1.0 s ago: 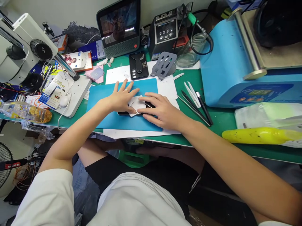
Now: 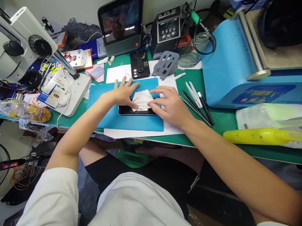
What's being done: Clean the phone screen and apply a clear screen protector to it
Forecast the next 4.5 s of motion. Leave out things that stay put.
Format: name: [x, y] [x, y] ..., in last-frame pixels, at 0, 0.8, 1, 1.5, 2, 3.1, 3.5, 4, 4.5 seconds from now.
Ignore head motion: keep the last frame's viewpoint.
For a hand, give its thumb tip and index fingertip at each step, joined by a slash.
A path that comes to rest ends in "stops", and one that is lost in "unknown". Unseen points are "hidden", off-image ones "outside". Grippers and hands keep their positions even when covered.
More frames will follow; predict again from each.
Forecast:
white cleaning wipe: [143, 100] [145, 103] [139, 103] [128, 106] [136, 105] [141, 95] [127, 97] [126, 103] [137, 106]
left hand: [138, 111]/[139, 84] [144, 111]/[145, 82] [137, 111]/[138, 83] [127, 113]/[128, 86] [135, 114]/[138, 86] [138, 104]/[136, 76] [125, 104]/[121, 79] [122, 110]/[121, 86] [135, 114]/[136, 87]
right hand: [150, 104]/[144, 108] [147, 109]/[148, 103] [140, 110]/[143, 104] [127, 113]/[133, 108] [135, 114]/[139, 108] [143, 100]/[146, 99] [127, 101]/[131, 100] [123, 109]/[125, 102] [135, 113]/[134, 99]

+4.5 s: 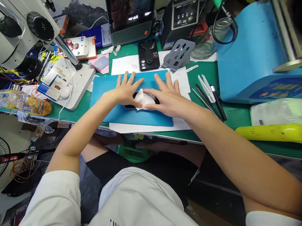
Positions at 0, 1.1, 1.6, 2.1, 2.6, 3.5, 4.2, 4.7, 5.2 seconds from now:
white cleaning wipe: [143, 100] [145, 85] [122, 92] [115, 99] hidden hidden hidden hidden [111, 99]
clear screen protector: hidden hidden [142, 102] [142, 102] [142, 102] [144, 101] [144, 100] [144, 97] [146, 80]
left hand: [142, 109]/[143, 80] [142, 89]/[141, 92] [113, 100]/[119, 98] [110, 96]/[113, 97] [130, 112]/[126, 83] [130, 111]/[127, 82] [130, 111]/[129, 82] [131, 106]/[131, 87] [121, 68]/[119, 77]
right hand: [141, 108]/[140, 93] [148, 86]/[141, 84] [137, 96]/[129, 97] [130, 93]/[125, 97] [129, 94]/[123, 97] [122, 94]/[121, 95] [119, 93]/[122, 93] [167, 73]/[153, 84] [193, 62]/[167, 73]

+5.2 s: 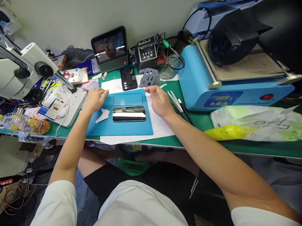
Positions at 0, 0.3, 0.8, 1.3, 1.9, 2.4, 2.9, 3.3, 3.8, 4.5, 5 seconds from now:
white cleaning wipe: [103, 116] [104, 114] [115, 115] [108, 116] [119, 114] [119, 116] [119, 114] [120, 117] [121, 114] [120, 119] [129, 114]
left hand: [108, 91]/[108, 97] [106, 113]/[106, 113] [117, 121]/[120, 115] [118, 127]/[116, 115] [133, 129]/[128, 113] [134, 131]/[129, 115] [133, 127]/[127, 112] [135, 132]/[129, 116] [124, 131]/[122, 120] [119, 123]/[119, 125] [137, 128]/[130, 113]
right hand: [154, 87]/[143, 93] [145, 94]/[137, 99] [141, 99]/[136, 103] [140, 99]/[134, 104] [140, 100]/[134, 105] [140, 100]/[134, 106] [140, 100]/[134, 106] [140, 100]/[134, 105] stops

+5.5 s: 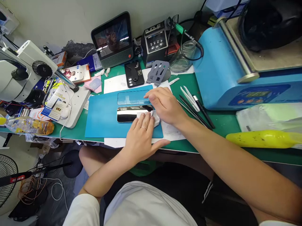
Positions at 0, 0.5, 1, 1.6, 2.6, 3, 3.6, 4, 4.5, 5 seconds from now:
white cleaning wipe: [150, 117] [150, 114] [139, 118] [122, 112] [148, 116] [135, 115] [148, 115] [150, 115] [147, 117] [137, 118]
left hand: [169, 140]/[152, 116] [172, 135]/[153, 112] [149, 132]/[140, 116] [131, 123]/[125, 110] [166, 133]/[153, 114] [152, 131]/[137, 113] [168, 137]/[151, 112] [170, 135]/[152, 111] [167, 138]/[149, 114] [151, 135]/[139, 116]
right hand: [151, 95]/[143, 101] [154, 94]/[144, 100] [152, 95]/[147, 101] [154, 103]/[147, 103] [152, 105]/[145, 105] [152, 103]/[145, 105] [153, 99]/[146, 101] [152, 100]/[145, 100] [152, 100]/[145, 99] [151, 102]/[145, 102]

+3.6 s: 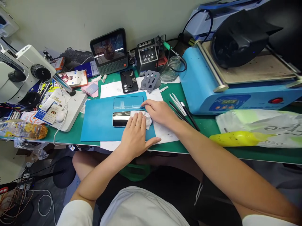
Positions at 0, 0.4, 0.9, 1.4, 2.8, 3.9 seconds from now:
white cleaning wipe: [143, 119] [144, 119] [141, 121] [132, 122] [126, 122] [125, 124]
left hand: [161, 139]/[145, 116] [163, 138]/[146, 115] [160, 140]/[143, 118] [146, 138]/[134, 120] [140, 134]/[128, 118] [141, 139]/[128, 120]

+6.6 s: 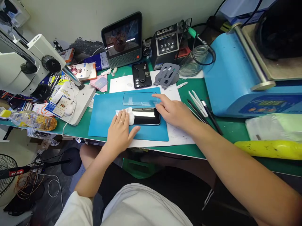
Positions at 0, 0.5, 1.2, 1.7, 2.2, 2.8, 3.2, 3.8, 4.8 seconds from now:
white cleaning wipe: [126, 116] [126, 113] [128, 120] [153, 119] [132, 121] [148, 115] [134, 124] [135, 113] [150, 117]
left hand: [139, 127]/[129, 113] [138, 125]/[127, 111] [142, 135]/[131, 118] [183, 142]/[162, 118] [143, 136]/[134, 119] [163, 128]/[148, 111] [149, 136]/[136, 118] [150, 128]/[138, 111] [168, 137]/[152, 115]

